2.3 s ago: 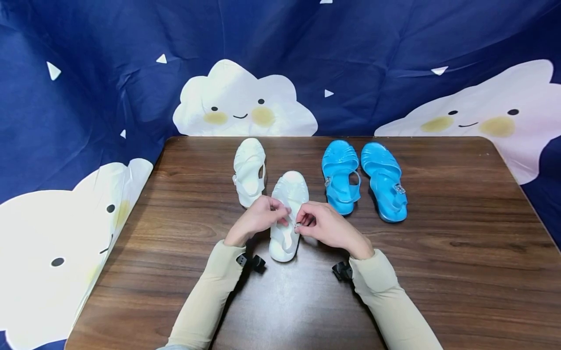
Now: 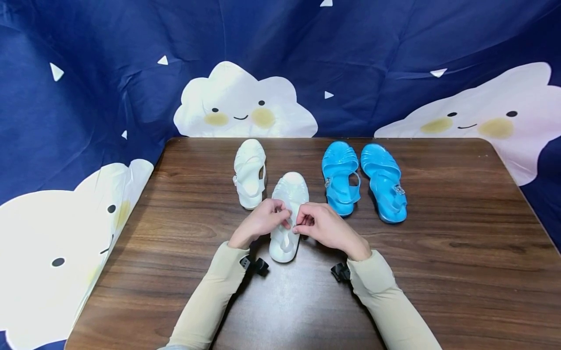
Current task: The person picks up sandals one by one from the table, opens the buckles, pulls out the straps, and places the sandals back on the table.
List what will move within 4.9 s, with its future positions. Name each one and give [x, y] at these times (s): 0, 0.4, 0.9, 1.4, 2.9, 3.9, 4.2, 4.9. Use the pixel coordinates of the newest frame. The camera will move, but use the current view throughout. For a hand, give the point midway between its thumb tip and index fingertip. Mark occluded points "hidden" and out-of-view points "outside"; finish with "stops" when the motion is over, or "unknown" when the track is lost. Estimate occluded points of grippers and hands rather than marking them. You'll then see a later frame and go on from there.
left hand: [294, 217] [292, 213] [292, 215] [295, 215] [292, 214] [284, 199] stops
right hand: [302, 229] [305, 229] [305, 228] [305, 229] [304, 226] [309, 216] stops

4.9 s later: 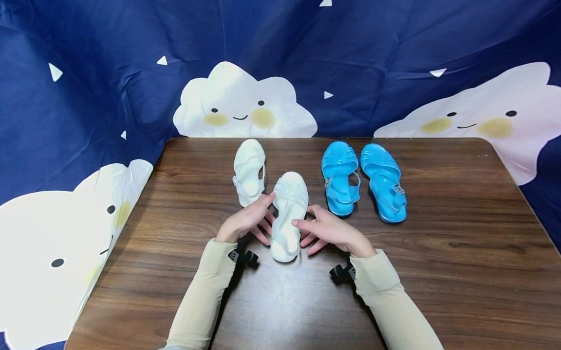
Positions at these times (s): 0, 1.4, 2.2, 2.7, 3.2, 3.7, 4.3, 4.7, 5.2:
white sandal: [288, 216] [292, 188] [292, 180] [292, 180] [292, 174] stops
left hand: [283, 198] [283, 188] [287, 190] [284, 193] [284, 190] [285, 187] [257, 174] [229, 168] [234, 178]
right hand: [305, 216] [309, 199] [310, 197] [314, 194] [314, 187] [315, 184] [308, 167] [290, 167] [271, 174]

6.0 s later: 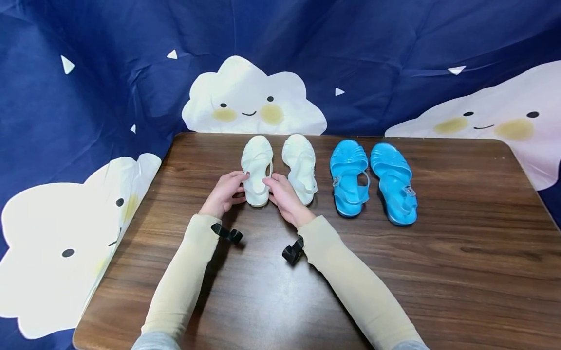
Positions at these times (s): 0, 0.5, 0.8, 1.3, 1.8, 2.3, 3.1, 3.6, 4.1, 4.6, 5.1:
white sandal: [257, 170] [256, 171] [256, 171] [257, 178] [259, 185] [260, 200] [262, 215] [263, 225] [264, 240] [265, 245] [265, 246]
left hand: [256, 174] [255, 176] [254, 176] [255, 184] [255, 192] [254, 207] [255, 224] [255, 233] [255, 252] [255, 258] [252, 262]
right hand: [274, 176] [273, 177] [272, 178] [272, 182] [275, 189] [276, 200] [280, 224] [280, 238] [282, 254] [282, 257] [282, 234]

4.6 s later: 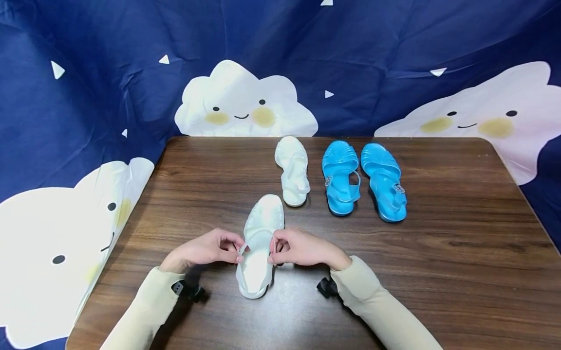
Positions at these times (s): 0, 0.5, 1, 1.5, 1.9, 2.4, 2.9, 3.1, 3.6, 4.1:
right hand: [277, 257] [276, 233] [259, 244] [252, 257] stops

